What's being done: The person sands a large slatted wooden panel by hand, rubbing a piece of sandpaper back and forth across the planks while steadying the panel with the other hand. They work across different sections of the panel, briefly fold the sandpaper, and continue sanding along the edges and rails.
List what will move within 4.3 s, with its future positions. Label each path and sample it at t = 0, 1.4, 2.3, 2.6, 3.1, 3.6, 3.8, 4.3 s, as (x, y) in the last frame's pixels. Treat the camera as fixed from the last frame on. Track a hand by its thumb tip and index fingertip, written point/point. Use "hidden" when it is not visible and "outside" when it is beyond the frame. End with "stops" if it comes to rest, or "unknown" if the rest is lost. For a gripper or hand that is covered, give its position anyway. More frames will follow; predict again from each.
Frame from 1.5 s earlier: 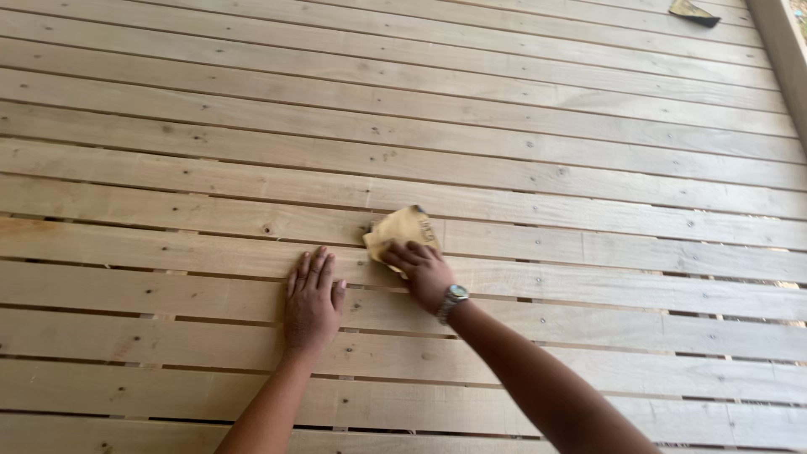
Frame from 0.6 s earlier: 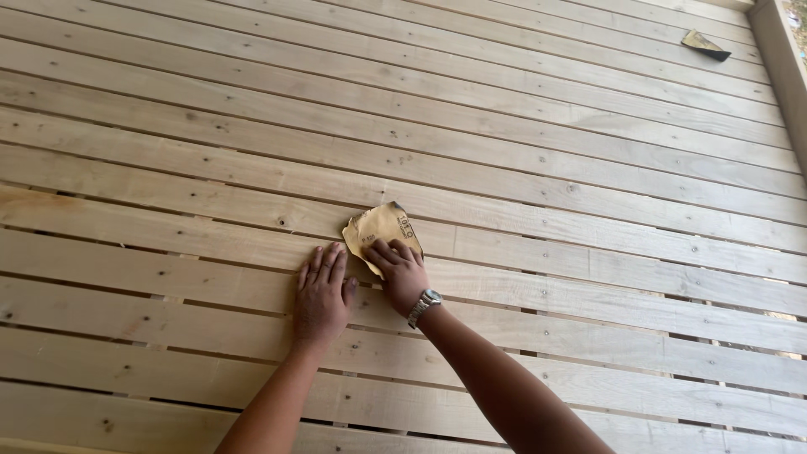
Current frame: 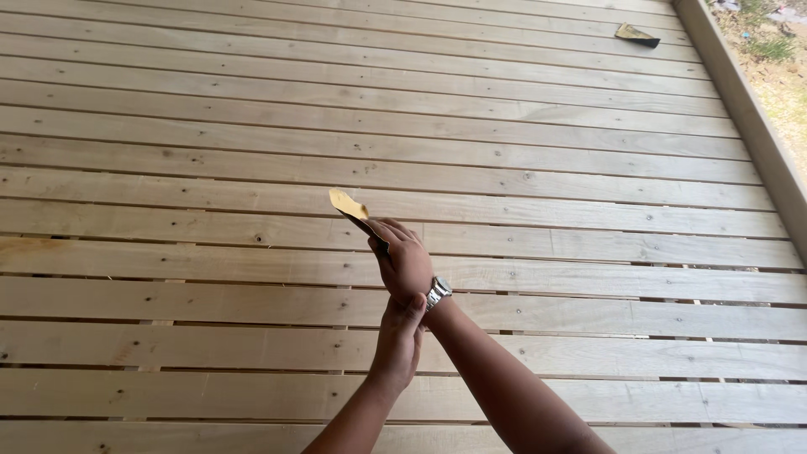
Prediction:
tan and black sandpaper sheet: (357, 213) (413, 254) (405, 217) (356, 242) (380, 257) (425, 219) (408, 222) (393, 231)
left hand: (417, 299)/(421, 279) outside/(554, 379) (496, 367)/(533, 329) (503, 404)/(524, 338) (501, 438)/(554, 356) outside/(566, 377) (494, 453)/(562, 382) (429, 292)/(407, 258)
right hand: (373, 240)/(365, 220) (493, 264)/(455, 236) (421, 242)/(421, 237) (381, 268)/(381, 257) (413, 274)/(404, 294) (487, 212)/(450, 206) (477, 220)/(439, 216) (415, 265)/(392, 239)

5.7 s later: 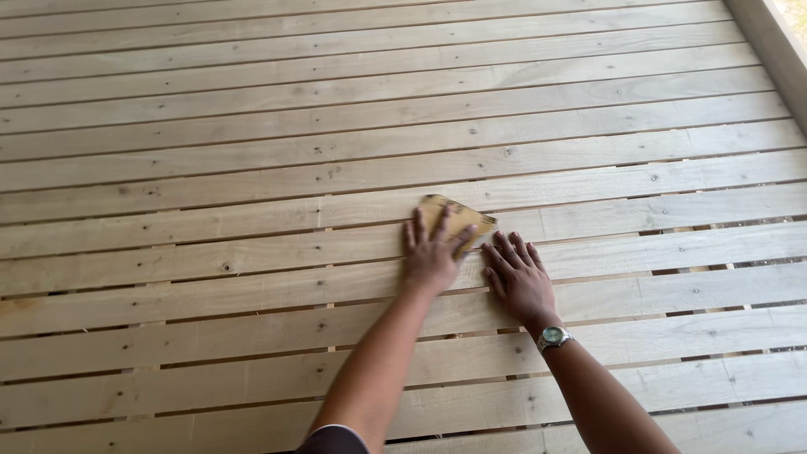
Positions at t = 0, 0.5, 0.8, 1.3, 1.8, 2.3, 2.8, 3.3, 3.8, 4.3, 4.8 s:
tan and black sandpaper sheet: (454, 224) (298, 217) (461, 210) (411, 190) (292, 187) (295, 181) (397, 177) (487, 174) (254, 196) (507, 164) (432, 226)
left hand: (466, 245)/(472, 223) (322, 218)/(284, 207) (477, 225)/(478, 207) (428, 208)/(429, 177) (328, 186)/(300, 169) (319, 182)/(298, 165) (413, 186)/(405, 160) (504, 199)/(514, 178) (290, 196)/(259, 178) (524, 181)/(522, 160) (421, 228)/(421, 229)
right hand: (488, 269)/(486, 242) (489, 268)/(487, 242) (491, 270)/(488, 244) (490, 270)/(486, 243) (459, 278)/(449, 249) (457, 270)/(447, 245) (461, 270)/(449, 247) (467, 276)/(459, 253) (457, 267)/(446, 243) (511, 251)/(536, 224) (435, 240)/(428, 206)

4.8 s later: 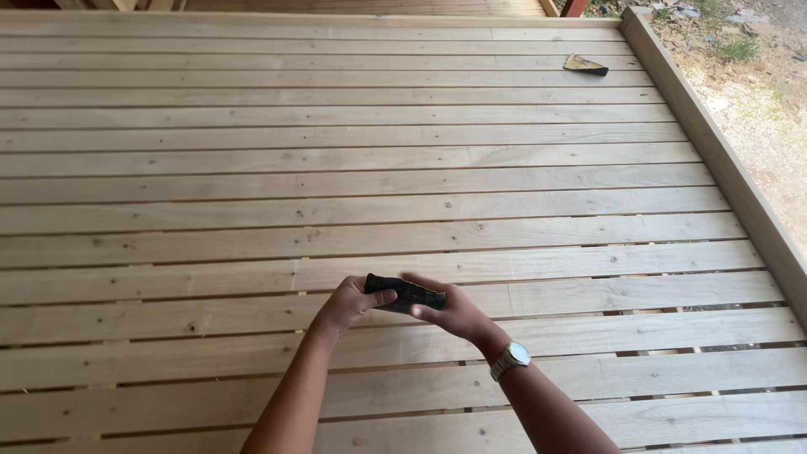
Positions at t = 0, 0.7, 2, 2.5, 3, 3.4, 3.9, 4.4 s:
tan and black sandpaper sheet: (405, 294) (383, 250) (377, 236) (448, 237) (384, 234) (305, 242) (476, 232) (358, 208)
left hand: (394, 295)/(395, 294) (273, 346)/(250, 329) (298, 334)/(274, 305) (311, 325)/(280, 298) stops
right hand: (405, 311)/(401, 275) (349, 281)/(338, 255) (347, 269)/(336, 245) (424, 265)/(409, 242) (361, 267)/(344, 246) (281, 278)/(264, 258) (448, 251)/(438, 228) (336, 233)/(323, 215)

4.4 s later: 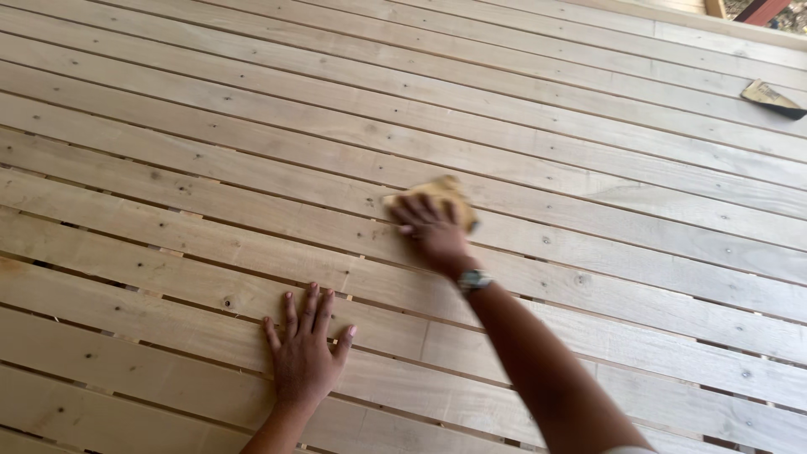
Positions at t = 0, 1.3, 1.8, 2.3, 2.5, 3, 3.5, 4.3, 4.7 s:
tan and black sandpaper sheet: (432, 207) (481, 232) (541, 266) (382, 247) (555, 283) (452, 264) (540, 317) (413, 277) (491, 316)
right hand: (401, 229)/(392, 204) (448, 264)/(437, 235) (513, 295)/(496, 268) (358, 290)/(342, 265) (525, 309)/(510, 282) (421, 293)/(411, 266) (504, 345)/(495, 310) (391, 324)/(378, 292) (459, 353)/(447, 321)

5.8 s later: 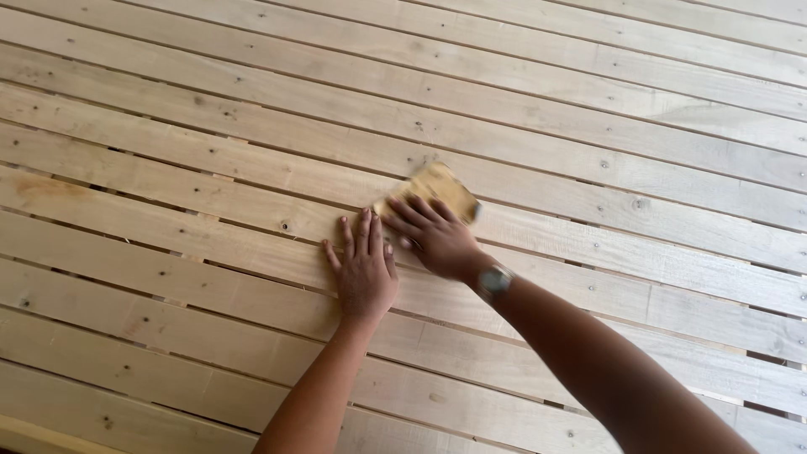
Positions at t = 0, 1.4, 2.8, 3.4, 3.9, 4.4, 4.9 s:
tan and black sandpaper sheet: (429, 198) (470, 225) (707, 316) (480, 270) (623, 334) (428, 260) (484, 282)
left hand: (388, 246)/(374, 215) (388, 241)/(373, 211) (390, 276)/(375, 246) (394, 274)/(381, 248) (399, 271)/(382, 246) (371, 265)/(364, 245) (333, 283)/(325, 258)
right hand: (398, 246)/(382, 213) (444, 273)/(428, 242) (662, 317)/(654, 283) (445, 310)/(434, 275) (582, 330)/(576, 301) (382, 287)/(375, 255) (441, 302)/(433, 270)

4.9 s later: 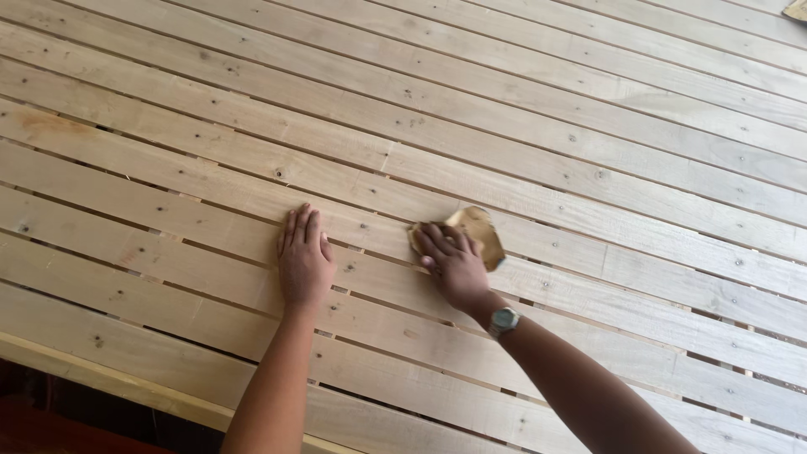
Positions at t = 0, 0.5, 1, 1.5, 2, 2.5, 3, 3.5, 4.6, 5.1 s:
tan and black sandpaper sheet: (460, 240) (504, 247) (407, 190) (397, 185) (600, 266) (398, 200) (550, 273) (584, 296) (372, 213) (432, 241)
right hand: (420, 256)/(415, 227) (463, 261)/(458, 227) (376, 220)/(360, 194) (363, 216)/(348, 191) (559, 269)/(554, 238) (368, 239)/(353, 210) (511, 295)/(500, 263) (545, 322)/(529, 295) (346, 259)/(328, 242) (403, 280)/(384, 257)

